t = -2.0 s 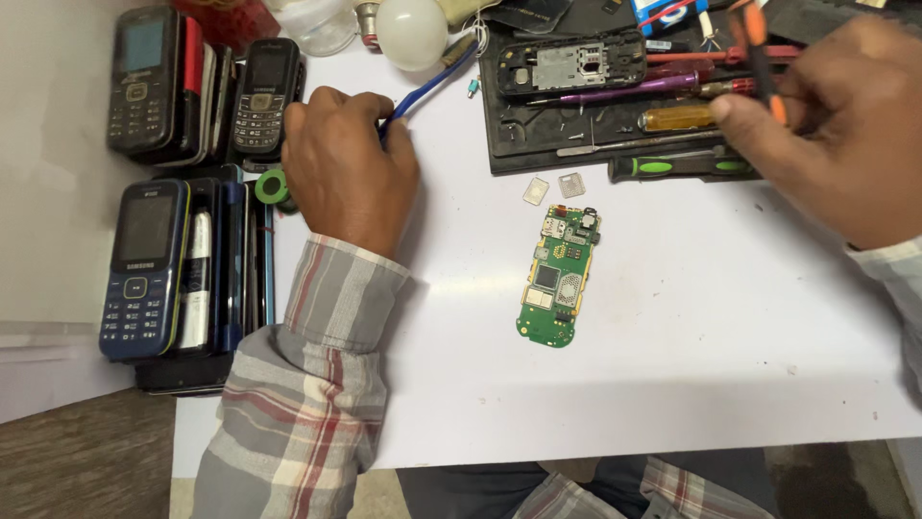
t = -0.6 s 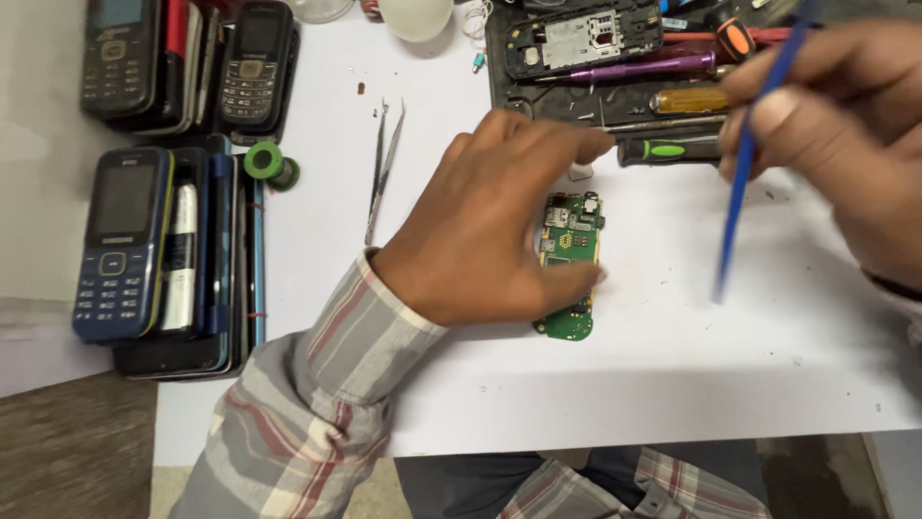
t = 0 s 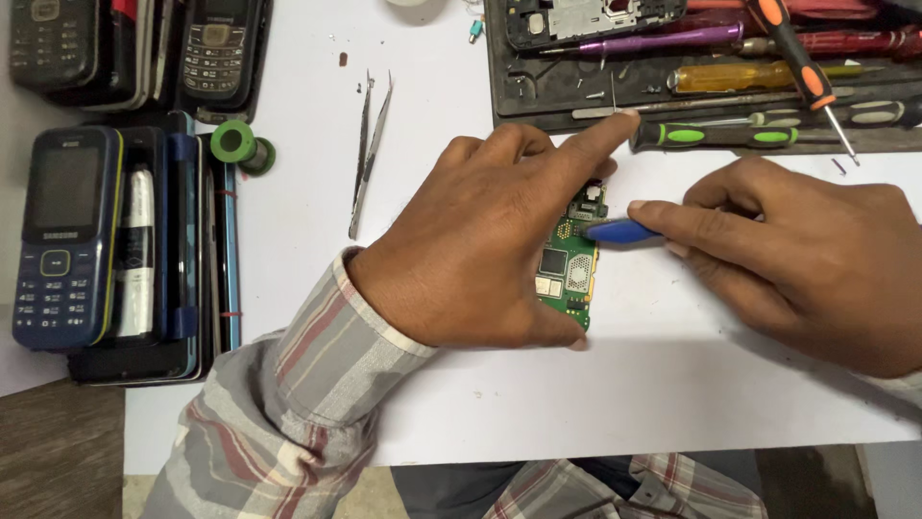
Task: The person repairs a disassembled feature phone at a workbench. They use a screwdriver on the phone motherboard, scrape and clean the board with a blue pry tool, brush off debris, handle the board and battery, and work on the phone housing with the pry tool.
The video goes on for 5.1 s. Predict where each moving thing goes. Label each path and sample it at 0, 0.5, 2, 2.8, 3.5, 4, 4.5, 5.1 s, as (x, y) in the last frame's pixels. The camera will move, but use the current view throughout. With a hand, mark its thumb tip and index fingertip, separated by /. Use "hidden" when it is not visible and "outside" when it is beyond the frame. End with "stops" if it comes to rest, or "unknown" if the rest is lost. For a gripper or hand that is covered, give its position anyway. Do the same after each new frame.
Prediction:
blue toothbrush: (628, 229) (621, 227) (623, 227) (619, 254) (620, 243) (624, 244) (622, 265) (627, 245)
left hand: (573, 346)/(627, 107) (568, 332)/(626, 106) (560, 328)/(626, 113) (560, 330)/(623, 114) (561, 337)/(617, 111) stops
right hand: (699, 263)/(639, 209) (693, 251)/(632, 213) (688, 245)/(633, 217) (690, 266)/(634, 243) (685, 256)/(639, 235) (685, 261)/(651, 234) (677, 275)/(649, 254) (680, 254)/(653, 233)

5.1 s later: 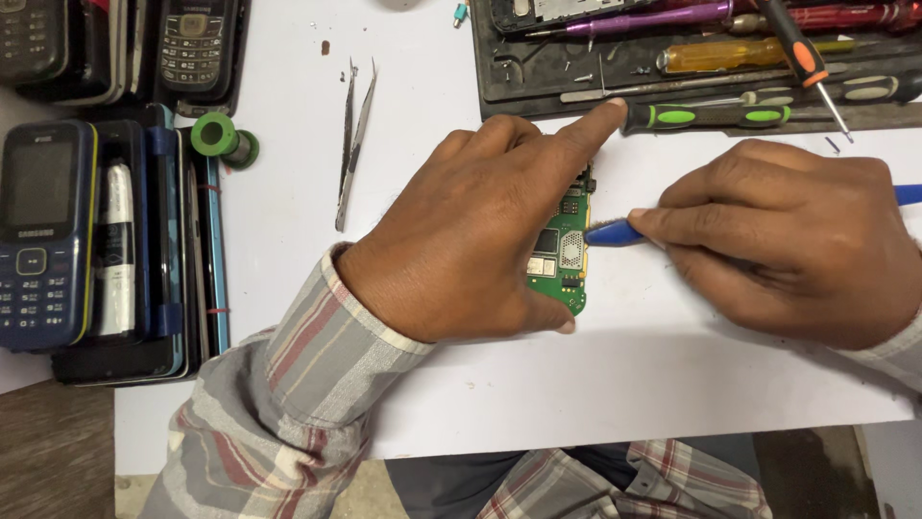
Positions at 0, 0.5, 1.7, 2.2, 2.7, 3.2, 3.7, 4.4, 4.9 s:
blue toothbrush: (621, 232) (613, 265) (617, 234) (614, 251) (612, 263) (620, 253) (605, 258) (611, 256) (602, 224)
right hand: (675, 239)/(647, 220) (666, 270)/(640, 253) (675, 242)/(648, 222) (668, 255)/(641, 238) (665, 267)/(638, 251) (674, 254)/(647, 233) (654, 262)/(631, 246) (666, 259)/(640, 246) (648, 241)/(626, 217)

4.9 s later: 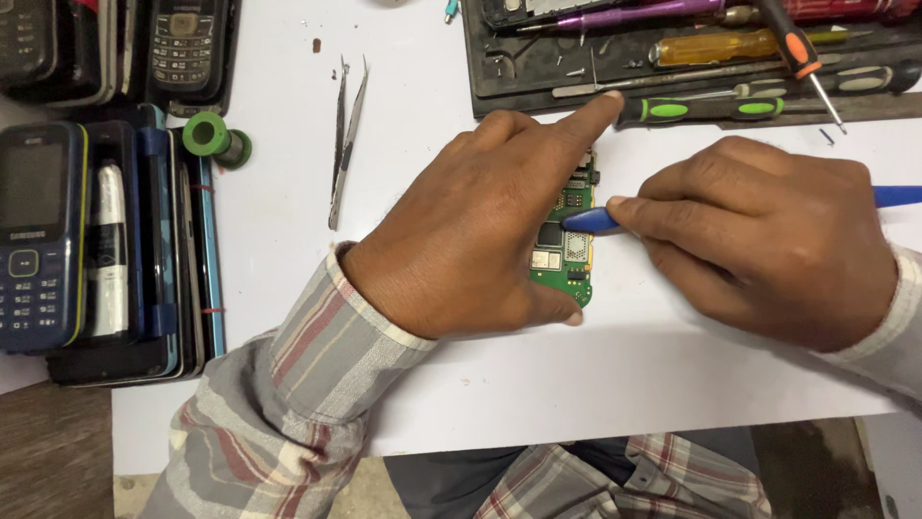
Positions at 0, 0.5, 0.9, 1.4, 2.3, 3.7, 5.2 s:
green phone circuit board: (568, 234) (553, 244) (518, 229) (529, 238) stops
blue toothbrush: (599, 219) (639, 165) (637, 166) (611, 208) (611, 234) (613, 223) (614, 205)
left hand: (566, 319)/(608, 92) (535, 289)/(608, 116) (552, 264)/(550, 130) (551, 279)/(582, 137) (552, 279)/(577, 141) stops
right hand: (645, 236)/(623, 212) (690, 186)/(672, 143) (684, 186)/(667, 150) (661, 217)/(639, 194) (659, 236)/(639, 214) (661, 226)/(643, 206) (659, 218)/(648, 193)

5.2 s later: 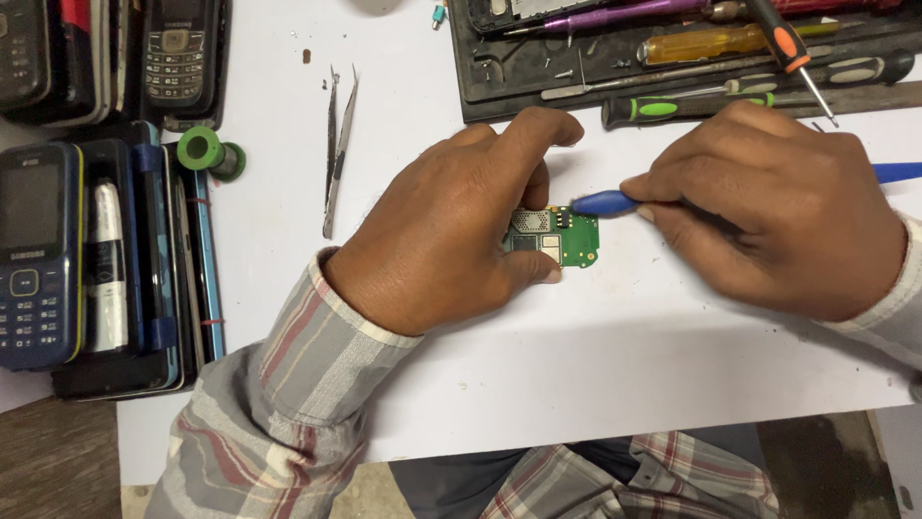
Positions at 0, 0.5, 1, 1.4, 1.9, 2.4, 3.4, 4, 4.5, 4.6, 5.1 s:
green phone circuit board: (524, 236) (524, 236) (536, 261) (538, 249) (551, 251) (565, 250) stops
blue toothbrush: (611, 203) (598, 258) (618, 191) (616, 190) (604, 195) (599, 209) (590, 218) (592, 197) (591, 240) (593, 251) (592, 274)
left hand: (557, 277)/(573, 140) (559, 281)/(569, 139) (553, 210)/(521, 118) (554, 306)/(536, 102) (547, 341)/(577, 130) (565, 328)/(607, 125) (537, 262)/(568, 102) stops
right hand: (656, 215)/(645, 190) (643, 257)/(626, 242) (665, 208)/(653, 176) (658, 206)/(645, 177) (647, 207)/(632, 184) (642, 219)/(628, 199) (629, 229)/(622, 209) (631, 210)/(621, 184) (634, 246)/(619, 228) (635, 258)/(622, 237) (636, 278)/(621, 260)

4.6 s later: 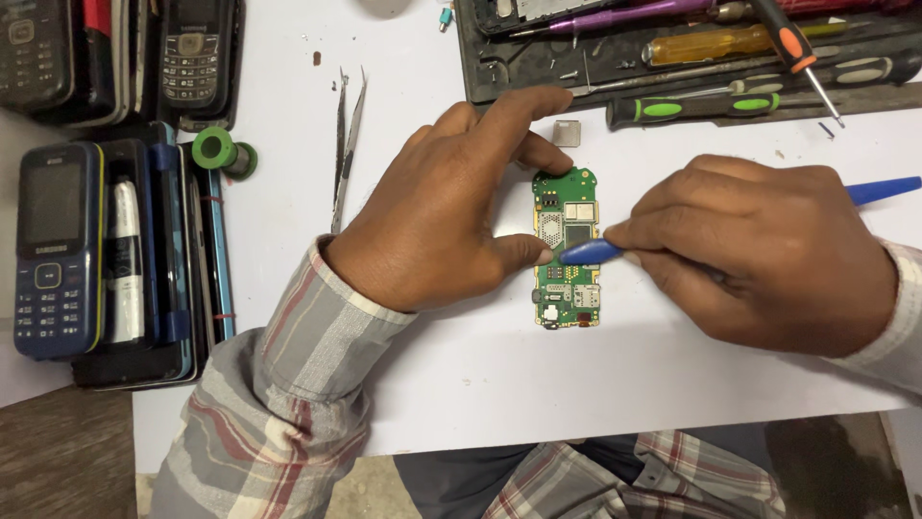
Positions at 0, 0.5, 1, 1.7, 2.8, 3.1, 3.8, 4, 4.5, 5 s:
green phone circuit board: (566, 247) (569, 249) (568, 236) (563, 220) stops
blue toothbrush: (598, 251) (597, 274) (600, 252) (613, 227) (591, 228) (578, 234) (616, 222) (594, 227) (604, 222) (606, 225)
left hand: (544, 261)/(566, 100) (547, 260)/(569, 102) (543, 251)/(560, 87) (539, 232)/(547, 71) (537, 228)/(583, 92) (537, 222)/(582, 90) (525, 225)/(569, 96) (527, 223)/(573, 93) (529, 221)/(579, 92) (531, 220)/(581, 94)
right hand: (641, 258)/(627, 237) (641, 278)/(626, 260) (643, 254)/(628, 239) (653, 232)/(643, 210) (655, 227)/(618, 209) (637, 233)/(603, 217) (683, 215)/(645, 203) (660, 219)/(622, 208) (681, 215)/(637, 204) (687, 218)/(642, 205)

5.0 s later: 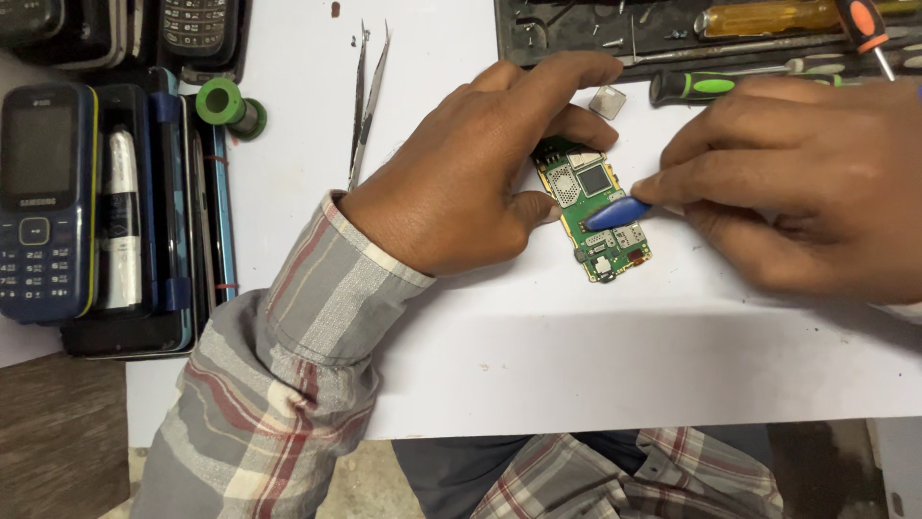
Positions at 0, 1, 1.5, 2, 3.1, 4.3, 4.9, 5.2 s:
blue toothbrush: (624, 212) (648, 200) (599, 230) (629, 211) (627, 209) (622, 216) (619, 216) (600, 228)
left hand: (549, 203)/(619, 67) (555, 211)/(616, 67) (552, 209)/(616, 68) (565, 213)/(614, 71) (558, 212)/(624, 74) (560, 215)/(613, 74) (561, 217)/(617, 71) (554, 215)/(614, 75)
right hand: (709, 209)/(664, 193) (725, 191)/(680, 177) (669, 221)/(630, 213) (710, 207)/(666, 192) (707, 199)/(661, 186) (697, 203)/(656, 194) (696, 201)/(654, 195) (674, 216)/(632, 210)

